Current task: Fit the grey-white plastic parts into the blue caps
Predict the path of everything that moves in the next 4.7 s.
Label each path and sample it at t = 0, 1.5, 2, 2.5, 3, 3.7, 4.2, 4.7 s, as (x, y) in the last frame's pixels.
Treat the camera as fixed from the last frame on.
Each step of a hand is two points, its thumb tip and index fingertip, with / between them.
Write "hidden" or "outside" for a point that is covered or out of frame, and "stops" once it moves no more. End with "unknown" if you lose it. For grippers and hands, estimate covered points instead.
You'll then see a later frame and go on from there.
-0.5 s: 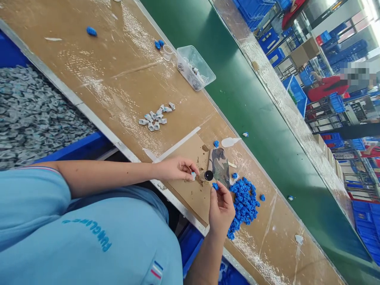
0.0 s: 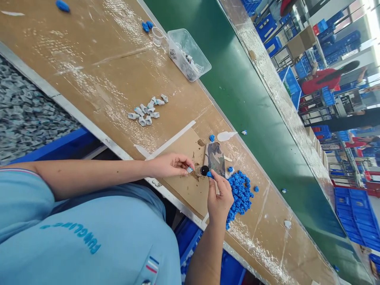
blue cap: (210, 174) (197, 181) (192, 185) (192, 184) (193, 187) (228, 146) (237, 110) (242, 128)
grey-white plastic part: (189, 169) (193, 181) (191, 184) (192, 183) (193, 187) (217, 140) (228, 135) (240, 128)
left hand: (191, 177)/(194, 171) (188, 183)/(193, 179) (188, 187)/(191, 178) (189, 187)/(189, 178) (190, 188)/(180, 189) (207, 139)/(203, 139) (229, 112)/(225, 113) (165, 98)/(171, 100)
right hand: (212, 179)/(212, 172) (197, 186)/(197, 179) (191, 188)/(191, 184) (187, 188)/(190, 183) (190, 190)/(190, 185) (221, 205)/(222, 201) (216, 200)/(217, 197) unknown

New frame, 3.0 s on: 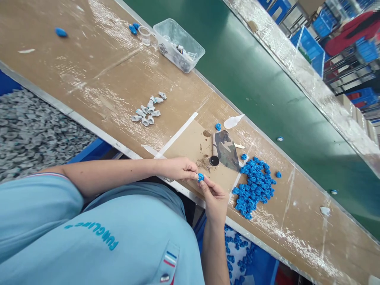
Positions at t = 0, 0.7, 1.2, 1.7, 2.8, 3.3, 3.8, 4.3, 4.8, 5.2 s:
blue cap: (201, 177) (220, 125) (237, 90) (280, 125) stops
grey-white plastic part: (198, 176) (222, 124) (249, 130) (282, 137) stops
blue cap: hidden (238, 191) (234, 189) hidden (215, 162) (202, 168) (200, 169) (202, 169) (203, 170) (221, 125)
grey-white plastic part: hidden hidden hidden (160, 92) (194, 160) (195, 166) (196, 168) (199, 168) (201, 169) (215, 125)
left hand: (201, 179)/(191, 182) (211, 128)/(208, 129) (234, 96)/(229, 97) (162, 95)/(170, 96) (200, 166)/(201, 161) (202, 173)/(203, 165) (202, 177)/(201, 168) (203, 174)/(201, 168) (203, 173)/(203, 166) (211, 130)/(211, 127)
right hand: (201, 182)/(202, 177) (237, 194)/(239, 190) (233, 190)/(233, 187) unknown

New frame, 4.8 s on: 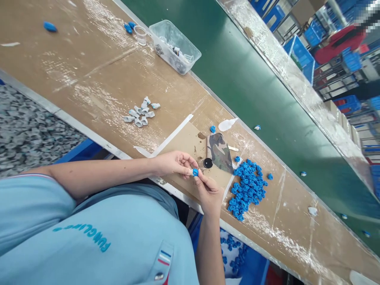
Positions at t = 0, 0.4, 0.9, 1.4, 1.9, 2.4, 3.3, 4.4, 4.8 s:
blue cap: (195, 173) (213, 129) (235, 98) (237, 104) stops
grey-white plastic part: (192, 172) (207, 128) (220, 117) (234, 104) stops
blue cap: hidden (238, 186) (237, 188) (221, 180) (216, 178) (215, 167) (207, 164) (194, 173) (193, 175)
grey-white plastic part: hidden hidden hidden hidden hidden hidden (191, 162) (192, 170) (191, 172)
bunch of grey-white plastic parts: (141, 113) (141, 113) (141, 113) (141, 113) (158, 114) (158, 117) (150, 119) stops
left hand: (196, 175)/(197, 168) (204, 133)/(204, 129) (231, 101)/(232, 99) (160, 101)/(161, 96) (162, 126)/(165, 110) (177, 126)/(178, 128) (196, 167)/(198, 163) (196, 177)/(198, 170) (196, 179)/(197, 168)
right hand: (195, 178)/(194, 171) (234, 188)/(232, 188) (231, 191)/(233, 189) (221, 184)/(222, 178) (215, 179)/(220, 172) (217, 172)/(220, 166) (213, 168)/(212, 162) (200, 178)/(199, 172) (197, 180)/(198, 174)

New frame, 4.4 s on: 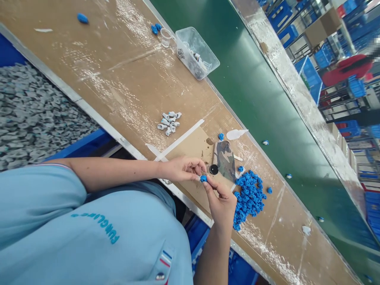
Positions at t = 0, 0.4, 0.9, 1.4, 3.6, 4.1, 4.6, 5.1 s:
blue cap: (204, 179) (202, 180) (203, 178) (203, 178) (289, 159) stops
grey-white plastic part: (202, 176) (200, 177) (201, 177) (200, 177) (293, 163) stops
blue cap: hidden hidden hidden hidden (224, 182) (217, 173) (215, 175) (205, 177)
grey-white plastic part: hidden hidden hidden hidden (176, 129) (199, 169) (201, 172) (199, 176)
left hand: (202, 182)/(205, 175) (202, 184)/(203, 173) (203, 181)/(198, 180) (203, 180)/(195, 181) (175, 129)/(177, 131) (199, 174)/(204, 170) (201, 178)/(203, 170) (201, 183)/(204, 173)
right hand: (206, 183)/(205, 177) (202, 185)/(203, 179) (203, 184)/(204, 177) (201, 184)/(202, 179) (224, 185)/(226, 177) (219, 176)/(219, 171) (216, 180)/(217, 173) (207, 182)/(208, 175)

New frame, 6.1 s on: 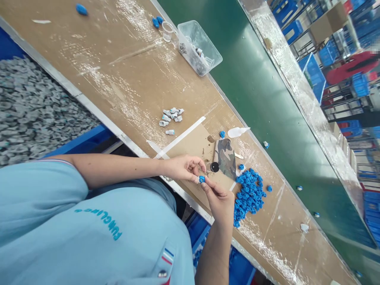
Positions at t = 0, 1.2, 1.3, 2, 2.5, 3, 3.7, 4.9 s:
blue cap: (202, 179) (210, 167) (222, 142) (243, 109) (248, 115) stops
grey-white plastic part: (199, 177) (209, 165) (223, 140) (241, 108) (246, 115) stops
blue cap: hidden hidden hidden (241, 183) (233, 182) (220, 170) (219, 171) (202, 179)
grey-white plastic part: (170, 132) (170, 132) (170, 132) (170, 132) (173, 133) (197, 166) (201, 168) (198, 178)
left hand: (201, 185)/(204, 173) (205, 170)/(209, 162) (214, 144)/(217, 138) (236, 108)/(239, 101) (170, 136)/(173, 138) (201, 172)/(202, 166) (203, 174)/(202, 167) (201, 184)/(202, 174)
right hand: (203, 184)/(203, 179) (222, 188)/(224, 181) (241, 192)/(240, 188) (240, 183)/(239, 181) (230, 183)/(232, 177) (221, 173)/(222, 168) (221, 176)/(222, 170) (202, 184)/(202, 178)

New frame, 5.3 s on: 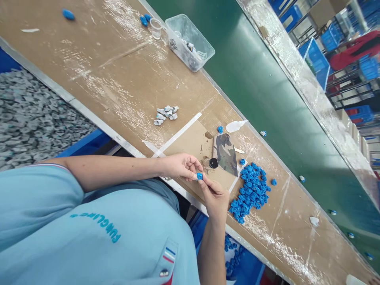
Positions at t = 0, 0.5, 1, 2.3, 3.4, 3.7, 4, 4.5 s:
blue cap: (199, 176) (200, 177) (200, 181) (199, 183) (200, 181) (199, 181) (199, 181) (215, 127)
grey-white plastic part: (197, 175) (196, 175) (195, 177) (195, 180) (199, 177) (197, 177) (197, 178) (207, 125)
left hand: (201, 182)/(201, 173) (200, 181)/(202, 172) (195, 178)/(203, 178) (197, 184)/(203, 178) (199, 182)/(207, 174) (197, 183)/(206, 173) (197, 182)/(205, 175) (215, 130)/(217, 127)
right hand: (200, 181)/(200, 175) (201, 181)/(200, 175) (203, 188)/(203, 183) (198, 189)/(197, 187) (199, 186)/(201, 183) (199, 187)/(200, 184) (199, 186)/(199, 184) (238, 190)/(241, 185)

